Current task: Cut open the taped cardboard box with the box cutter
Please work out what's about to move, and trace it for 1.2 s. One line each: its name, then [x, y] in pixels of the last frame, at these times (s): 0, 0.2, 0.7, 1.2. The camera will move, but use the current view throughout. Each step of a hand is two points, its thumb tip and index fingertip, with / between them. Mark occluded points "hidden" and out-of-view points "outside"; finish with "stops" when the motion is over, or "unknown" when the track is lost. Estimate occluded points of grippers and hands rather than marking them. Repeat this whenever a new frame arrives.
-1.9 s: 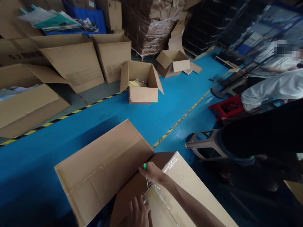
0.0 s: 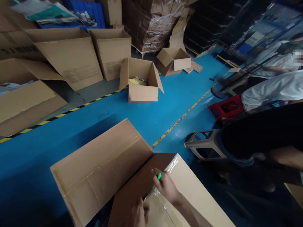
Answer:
green box cutter: [158, 178] [167, 184] [169, 196] [164, 181]
right hand: [150, 171]/[155, 179] [160, 174]/[160, 187] [162, 184]/[158, 199] [157, 172]/[157, 189]

